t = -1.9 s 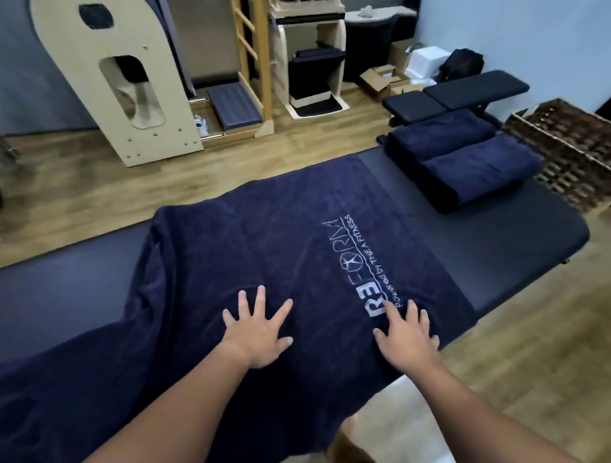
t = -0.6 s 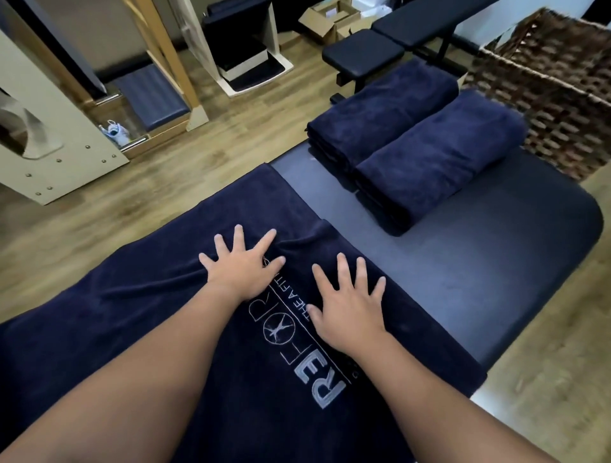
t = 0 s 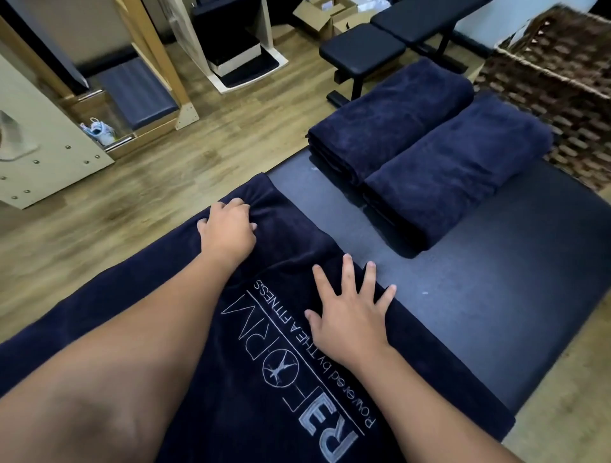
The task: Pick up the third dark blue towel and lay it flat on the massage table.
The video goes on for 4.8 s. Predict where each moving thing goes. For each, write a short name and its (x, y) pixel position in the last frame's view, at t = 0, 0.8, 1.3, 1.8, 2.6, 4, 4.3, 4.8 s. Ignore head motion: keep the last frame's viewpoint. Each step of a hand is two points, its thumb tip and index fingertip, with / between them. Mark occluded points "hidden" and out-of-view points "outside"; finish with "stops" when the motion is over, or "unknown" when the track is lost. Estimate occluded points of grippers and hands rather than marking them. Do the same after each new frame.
dark blue towel with white logo: (220, 363) (45, 427) outside outside outside outside outside outside
left hand: (250, 224)/(246, 217) (229, 304)/(211, 275) outside outside outside unknown
right hand: (308, 306)/(321, 261) (253, 353)/(260, 295) outside/(156, 404) outside outside outside outside outside

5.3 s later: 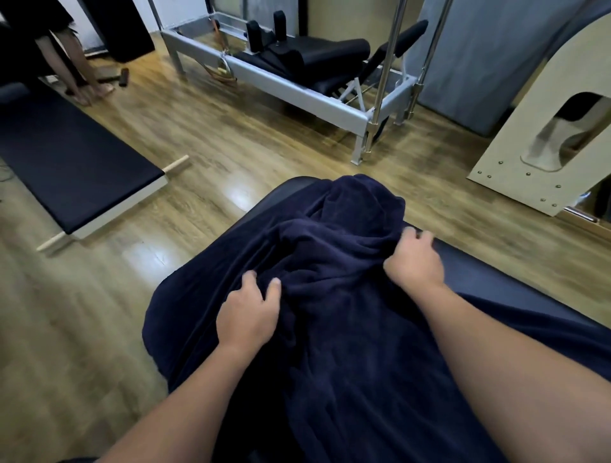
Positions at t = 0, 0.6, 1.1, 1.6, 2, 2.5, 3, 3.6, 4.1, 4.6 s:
dark blue towel with white logo: (401, 372) (359, 339) (350, 337) (343, 319) (366, 297) (409, 319) (519, 434) (549, 443) (502, 406) (540, 461)
left hand: (272, 279)/(257, 279) (256, 261)/(251, 255) (255, 285)/(234, 291) (265, 278)/(257, 264) (245, 271)/(235, 273) (224, 295)/(225, 300) (342, 423)/(334, 422) (304, 250)/(321, 233) (307, 221)/(304, 213) (459, 285)/(469, 222)
right hand: (398, 259)/(406, 243) (352, 213)/(351, 203) (337, 234)/(343, 213) (362, 230)/(362, 227) (396, 176)/(398, 175) (309, 286)/(317, 264) (339, 362)/(342, 324) (382, 395)/(373, 383) (380, 409)/(365, 389) outside/(453, 461)

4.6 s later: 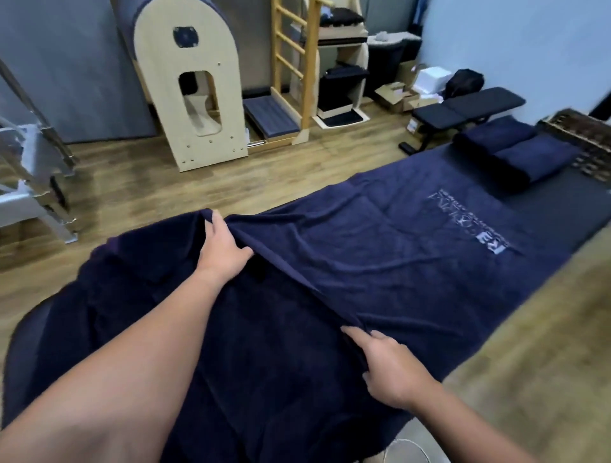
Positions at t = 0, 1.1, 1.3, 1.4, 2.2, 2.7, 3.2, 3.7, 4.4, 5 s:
dark blue towel with white logo: (353, 277) (470, 244) (477, 238) (477, 232) (473, 226) (440, 216) (462, 227) (476, 233) (485, 235) (486, 236)
left hand: (251, 248)/(214, 209) (474, 184)/(438, 145) (489, 181)/(455, 144) (488, 182)/(457, 147) (484, 194)/(472, 163) (483, 210)/(474, 201) (482, 252)/(469, 236) (454, 322)/(423, 321) (458, 326)/(476, 332) (451, 320)/(464, 330)
right hand: (369, 371)/(341, 323) (573, 280)/(550, 244) (585, 267)/(559, 238) (585, 262)/(558, 235) (588, 258)/(568, 249) (553, 246)/(553, 237) (573, 240)/(571, 236) (509, 310)/(481, 282) (506, 311)/(476, 285) (504, 316)/(477, 286)

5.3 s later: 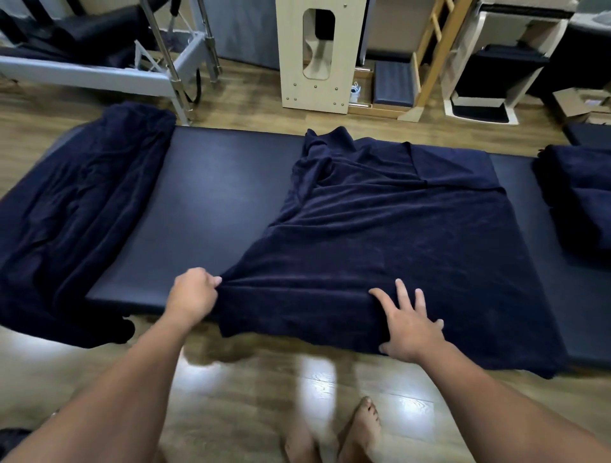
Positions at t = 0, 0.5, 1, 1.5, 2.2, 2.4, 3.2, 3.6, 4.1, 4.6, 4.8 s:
dark blue towel with white logo: (396, 248) (396, 246) (396, 231) (393, 210) (396, 200) (399, 197) (396, 198) (392, 196) (391, 191) (373, 184) (376, 187)
left hand: (216, 281)/(211, 294) (240, 293)/(238, 295) (289, 223)/(287, 212) (365, 212)/(372, 170) (368, 211)/(381, 160) (367, 212)/(381, 161) (361, 146)/(356, 149) (364, 135)/(365, 132) (312, 148)/(305, 148) (273, 102)/(276, 100) (282, 120)/(281, 113)
right hand: (383, 349)/(372, 290) (357, 320)/(369, 292) (383, 245)/(389, 239) (405, 182)/(413, 173) (436, 163)/(440, 167) (477, 139)/(481, 142) (460, 147)/(462, 150) (437, 146)/(441, 143) (364, 177)/(352, 145) (358, 183)/(358, 143) (357, 183)/(357, 144)

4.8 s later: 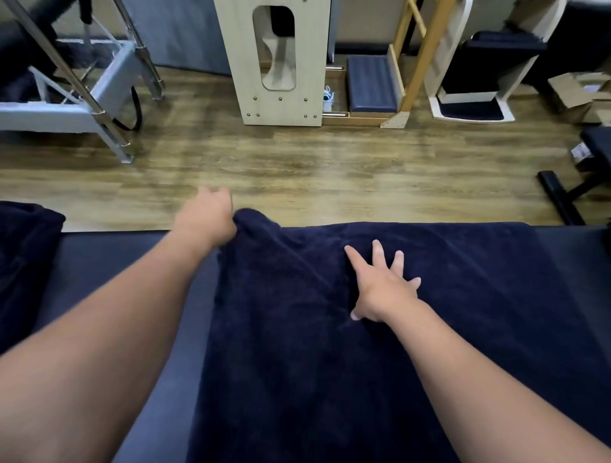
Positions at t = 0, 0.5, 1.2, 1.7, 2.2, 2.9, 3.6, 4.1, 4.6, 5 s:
dark blue towel with white logo: (391, 334) (384, 341) (396, 353) (380, 355) (370, 341) (366, 341) (373, 370) (375, 393) (390, 432) outside
left hand: (224, 224)/(222, 211) (215, 287)/(229, 281) (259, 304)/(258, 314) (168, 297)/(181, 300) (204, 247)/(196, 267) (207, 339)/(193, 348) (193, 404)/(177, 430) (147, 459)/outside outside outside
right hand: (358, 315)/(349, 244) (354, 314)/(349, 260) (352, 314)/(349, 265) (343, 321)/(347, 263) (316, 299)/(310, 255) (253, 368)/(256, 326) (236, 413)/(228, 351) (240, 437)/(245, 364) outside outside

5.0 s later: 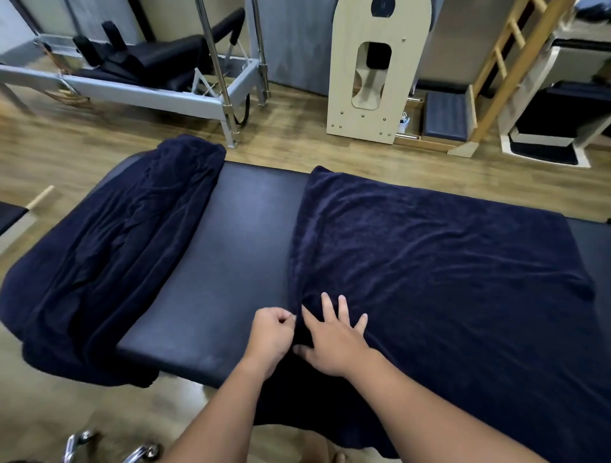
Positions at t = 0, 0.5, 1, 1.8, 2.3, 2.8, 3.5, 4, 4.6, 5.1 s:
dark blue towel with white logo: (439, 291) (438, 300) (443, 312) (425, 324) (436, 320) (456, 332) (468, 332) (448, 315) (418, 271) (410, 248)
left hand: (293, 321)/(290, 333) (245, 352)/(254, 360) (255, 389)/(255, 405) (285, 432)/(292, 387) (377, 454)/(378, 437) outside/(416, 452) (320, 424)/(317, 389) (314, 316)/(286, 291) (316, 223)/(295, 207) (339, 192)/(315, 174)
right hand: (294, 344)/(302, 301) (322, 359)/(326, 309) (324, 403)/(318, 360) (447, 455)/(454, 414) outside outside (503, 462)/outside (397, 358)/(404, 325) (364, 274)/(376, 244) (358, 208)/(369, 186)

